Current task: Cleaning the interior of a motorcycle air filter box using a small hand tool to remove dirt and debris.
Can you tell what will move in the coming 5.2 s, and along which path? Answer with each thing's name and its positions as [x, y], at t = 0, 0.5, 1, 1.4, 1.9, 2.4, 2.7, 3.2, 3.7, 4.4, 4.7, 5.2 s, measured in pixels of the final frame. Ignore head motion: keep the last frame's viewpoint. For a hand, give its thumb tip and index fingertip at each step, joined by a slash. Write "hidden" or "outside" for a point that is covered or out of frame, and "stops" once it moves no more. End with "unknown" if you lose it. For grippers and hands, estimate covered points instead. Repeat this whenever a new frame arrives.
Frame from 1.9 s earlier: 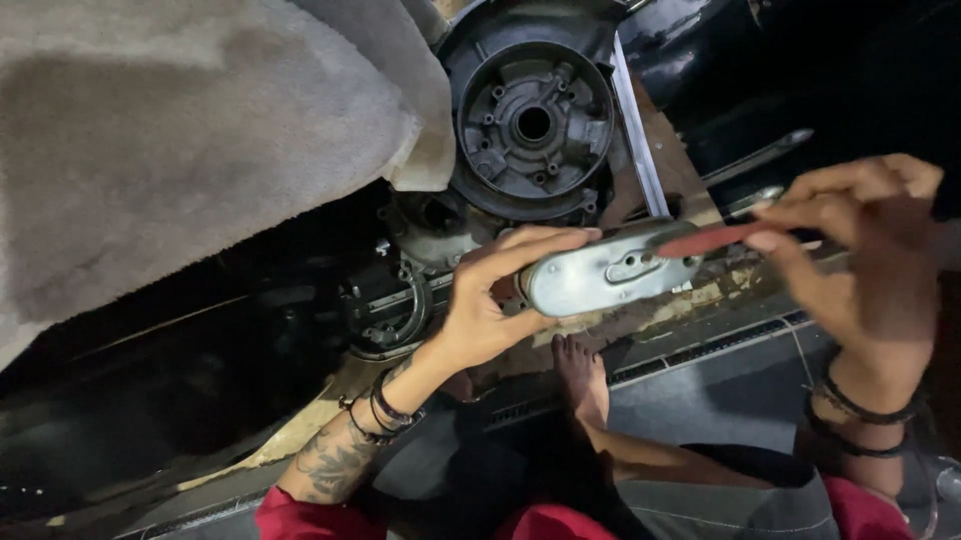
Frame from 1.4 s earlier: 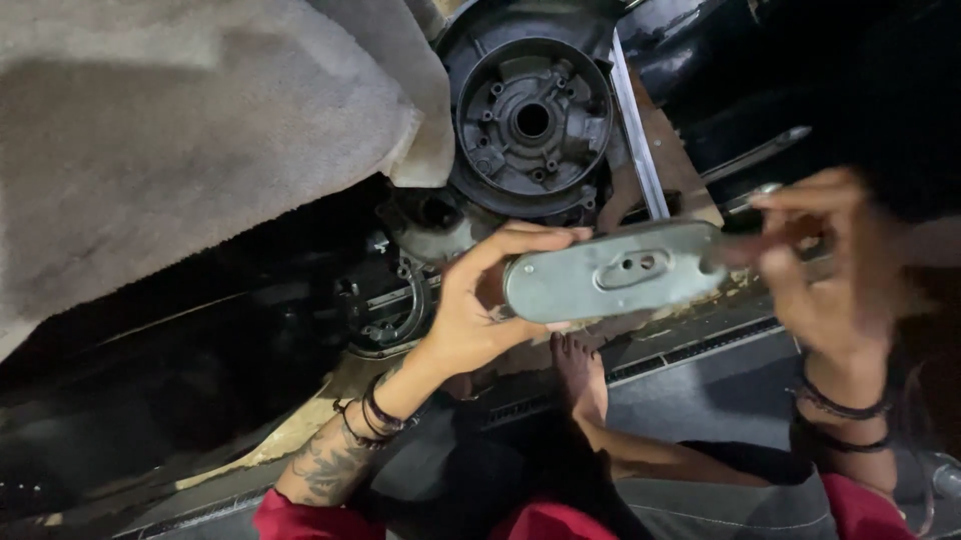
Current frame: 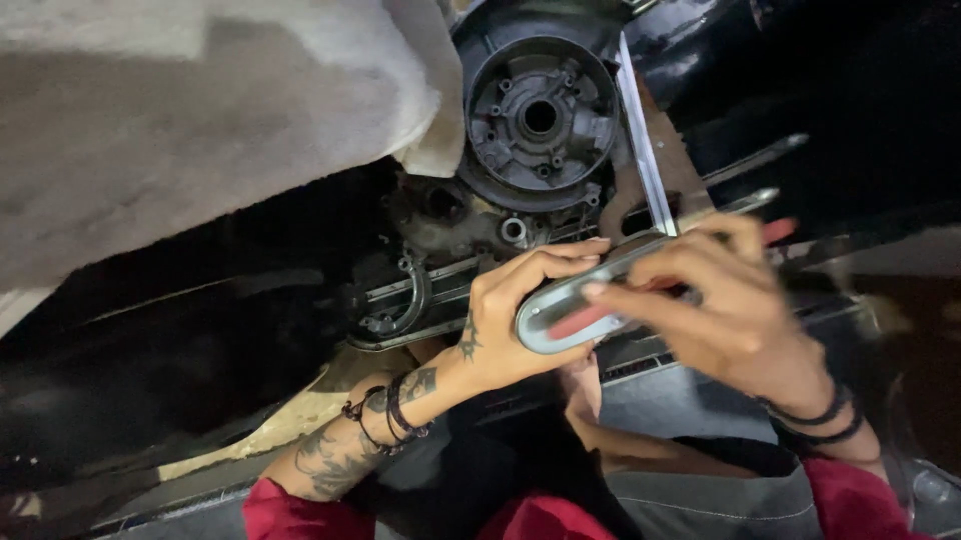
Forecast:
oval metal air filter: [595, 294] [587, 284] [593, 289] [607, 313] [612, 310] [610, 308] [607, 300] [603, 283] [582, 227] [554, 317] [550, 314] [557, 318]
red-handled brush: [668, 280] [764, 237] [779, 238] [801, 232] [782, 254] [751, 291] [741, 257] [659, 309] [833, 251] [731, 319] [702, 329] [721, 303]
left hand: [595, 345]/[591, 265] [588, 334]/[576, 261] [583, 342]/[572, 265] [597, 358]/[585, 290] [595, 358]/[593, 283] [598, 354]/[595, 282] [603, 356]/[597, 276] [601, 333]/[589, 264] [542, 267]/[543, 220] [591, 371]/[588, 275] [588, 364]/[574, 273] [590, 371]/[581, 283]
right hand: [627, 295]/[598, 296] [730, 227]/[684, 232] [753, 230]/[730, 232] [770, 231]/[763, 225] [765, 244]/[749, 251] [717, 284]/[708, 277] [694, 272]/[679, 262] [634, 340]/[597, 329] [785, 254]/[806, 236] [694, 330]/[683, 308] [678, 345]/[663, 330] [692, 308]/[693, 297]

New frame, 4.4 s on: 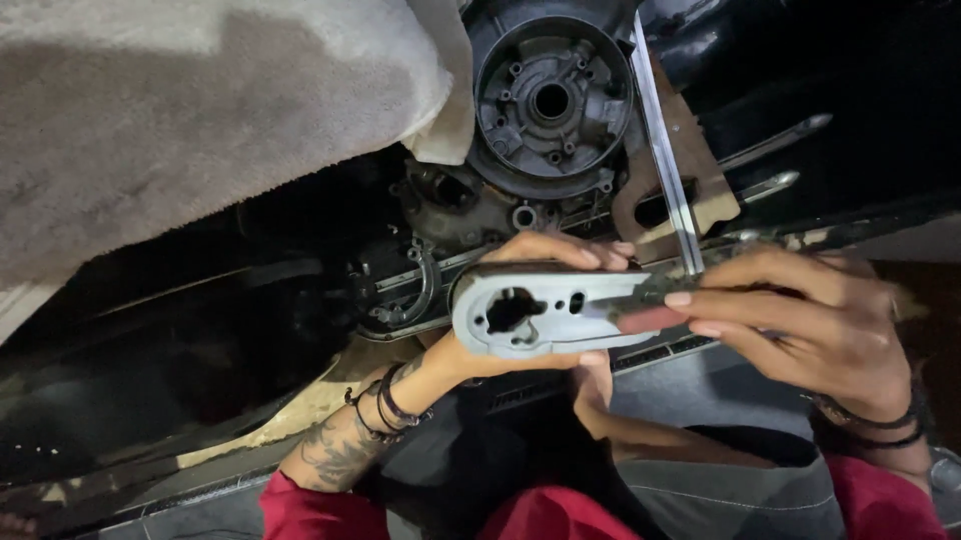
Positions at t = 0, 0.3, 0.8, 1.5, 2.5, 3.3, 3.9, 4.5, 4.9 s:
oval metal air filter: [556, 309] [552, 306] [559, 310] [547, 320] [552, 314] [574, 322] [572, 319] [576, 312] [582, 316]
red-handled brush: [736, 310] [707, 321] [725, 295] [702, 331] [752, 260] [692, 313] [698, 304] [698, 316] [689, 330]
left hand: [593, 364]/[590, 266] [590, 356]/[576, 264] [592, 363]/[583, 275] [584, 366]/[569, 285] [584, 363]/[574, 276] [612, 372]/[604, 287] [599, 371]/[592, 281] [601, 366]/[595, 278] [600, 359]/[600, 281]
right hand: [699, 322]/[687, 301] [682, 338]/[667, 322] [696, 300]/[697, 289] [744, 339]/[690, 332] [761, 277]/[749, 246] [700, 324]/[664, 311] [714, 322]/[683, 301] [725, 328]/[683, 323] [713, 345]/[673, 332]

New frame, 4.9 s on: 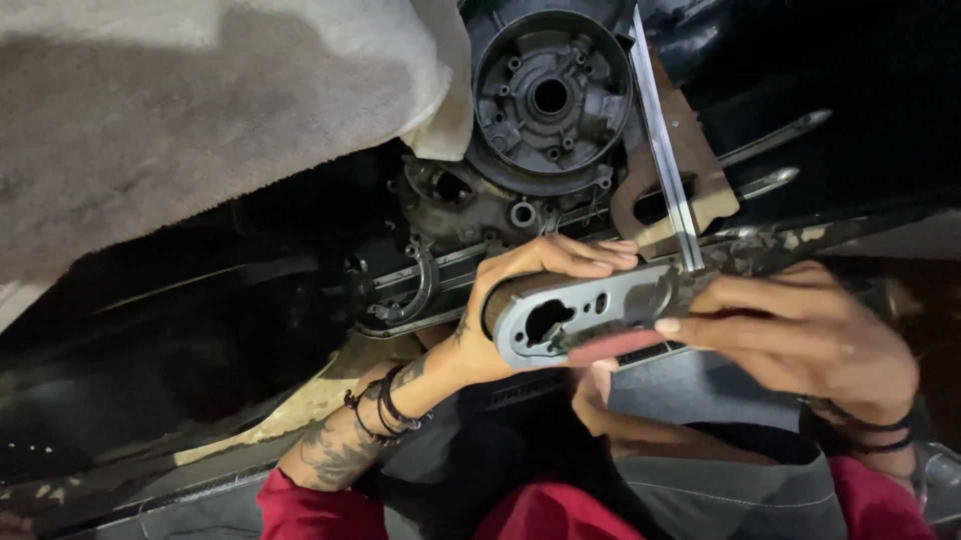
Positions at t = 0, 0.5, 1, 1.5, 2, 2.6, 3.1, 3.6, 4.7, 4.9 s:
oval metal air filter: [583, 314] [578, 318] [580, 324] [557, 313] [560, 331] [554, 317] [558, 315] [565, 323] [565, 337] [565, 341]
red-handled brush: [691, 327] [692, 314] [713, 303] [717, 311] [742, 305] [741, 293] [707, 319] [729, 316] [723, 333] [752, 305]
left hand: [601, 356]/[601, 277] [603, 380]/[599, 278] [605, 390]/[600, 288] [591, 363]/[574, 274] [590, 375]/[579, 288] [588, 359]/[571, 277] [587, 363]/[575, 276] [593, 369]/[579, 286] [590, 388]/[585, 304] [588, 393]/[588, 307]
right hand: [715, 342]/[674, 329] [699, 306]/[671, 312] [719, 311]/[710, 300] [735, 326]/[712, 311] [751, 315]/[738, 294] [760, 308]/[733, 286] [742, 330]/[698, 312] [775, 338]/[722, 318] [771, 349]/[709, 328] [788, 328]/[748, 301]

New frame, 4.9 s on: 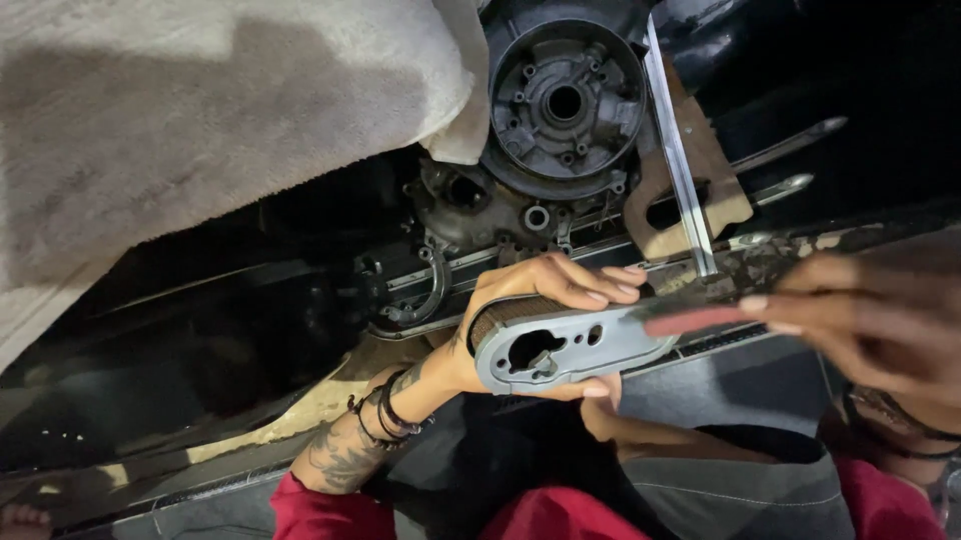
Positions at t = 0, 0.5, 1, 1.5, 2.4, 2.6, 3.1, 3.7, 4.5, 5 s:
oval metal air filter: [574, 342] [595, 338] [613, 332] [608, 331] [583, 311] [585, 321] [589, 328] [617, 298] [644, 299] [647, 282]
red-handled brush: [763, 309] [720, 314] [703, 307] [678, 323] [720, 286] [704, 316] [719, 298] [759, 259] [757, 265] [807, 273]
left hand: [597, 395]/[596, 309] [618, 394]/[616, 305] [631, 392]/[635, 298] [637, 389]/[640, 295] [599, 365]/[590, 275] [602, 380]/[596, 285] [615, 386]/[605, 290] [633, 351]/[575, 239] [641, 353]/[580, 255] [628, 324]/[611, 254]
right hand: [799, 333]/[758, 306] [735, 323]/[708, 305] [707, 318]/[683, 300] [686, 345]/[658, 320] [736, 300]/[701, 276] [723, 329]/[684, 309] [744, 308]/[706, 304] [716, 280]/[728, 267] [701, 354]/[731, 236] [734, 324]/[753, 218]

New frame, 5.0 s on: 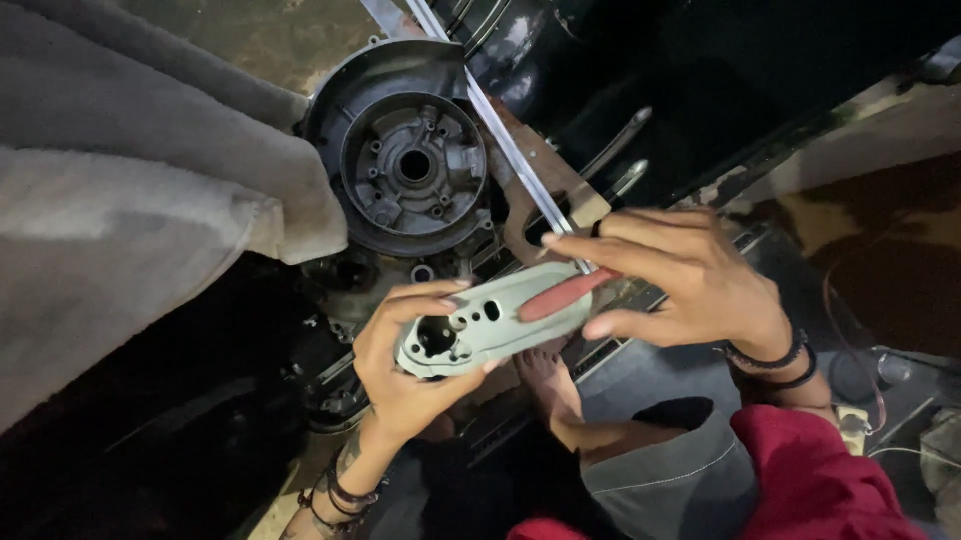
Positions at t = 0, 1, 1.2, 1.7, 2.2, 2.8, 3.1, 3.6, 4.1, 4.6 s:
oval metal air filter: [495, 318] [477, 309] [480, 313] [485, 321] [485, 323] [487, 321] [492, 320] [491, 319] [483, 310] [469, 320]
red-handled brush: [616, 272] [605, 234] [599, 275] [586, 305] [583, 319] [596, 303] [594, 287] [614, 256] [558, 273] [572, 300]
left hand: [496, 359]/[451, 306] [484, 349]/[441, 300] [487, 349]/[451, 303] [482, 363]/[459, 311] [485, 362]/[460, 314] [495, 357]/[460, 307] [494, 358]/[467, 309] [490, 354]/[460, 307] [486, 343]/[454, 294] [474, 344]/[428, 293]
right hand: [578, 332]/[555, 239] [598, 248]/[595, 229] [604, 297]/[589, 275] [591, 323]/[570, 307] [581, 328]/[565, 315] [591, 310]/[570, 300] [588, 297]/[575, 281] [598, 272]/[583, 273] [549, 281]/[540, 274] [558, 307]/[552, 317]

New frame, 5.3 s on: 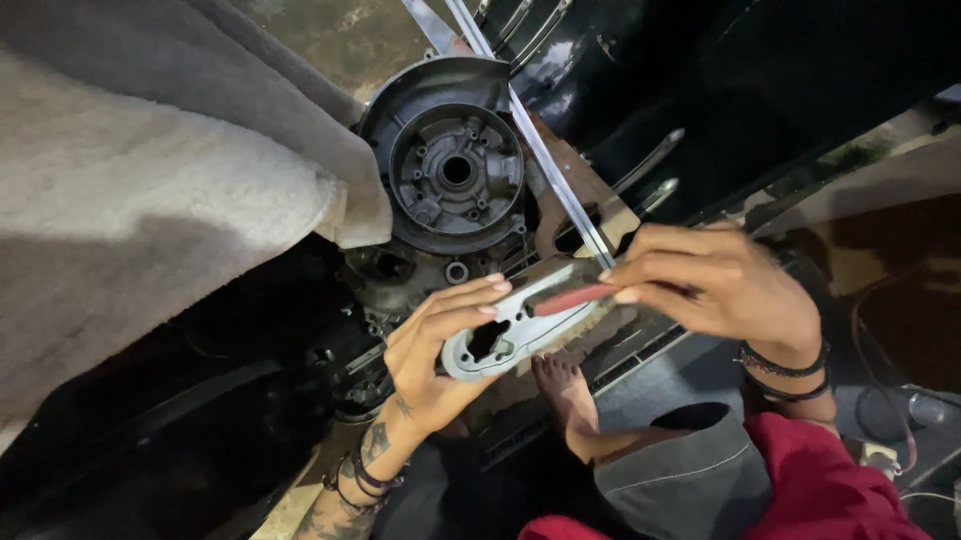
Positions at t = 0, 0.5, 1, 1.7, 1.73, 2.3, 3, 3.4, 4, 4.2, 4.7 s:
oval metal air filter: [522, 318] [527, 329] [524, 330] [533, 335] [534, 335] [540, 343] [547, 348] [522, 322] [514, 320] [543, 351] [492, 324]
red-handled brush: [634, 282] [644, 293] [627, 315] [629, 324] [634, 317] [675, 295] [669, 292] [681, 271] [590, 312] [623, 260] [587, 322]
left hand: [517, 353]/[496, 312] [521, 365]/[498, 329] [520, 367]/[494, 325] [529, 366]/[511, 331] [529, 368]/[511, 332] [533, 374]/[514, 332] [544, 383]/[525, 340] [532, 376]/[469, 307] [542, 377]/[511, 258] [555, 421]/[554, 343] [535, 379]/[501, 299]
right hand: [628, 292]/[612, 278] [636, 311]/[621, 304] [624, 325]/[619, 325] [625, 330]/[619, 330] [636, 322]/[626, 321] [681, 309]/[670, 311] [664, 311]/[653, 302] [673, 288]/[659, 268] [580, 317]/[565, 323] [606, 263]/[584, 243] [578, 332]/[553, 300]

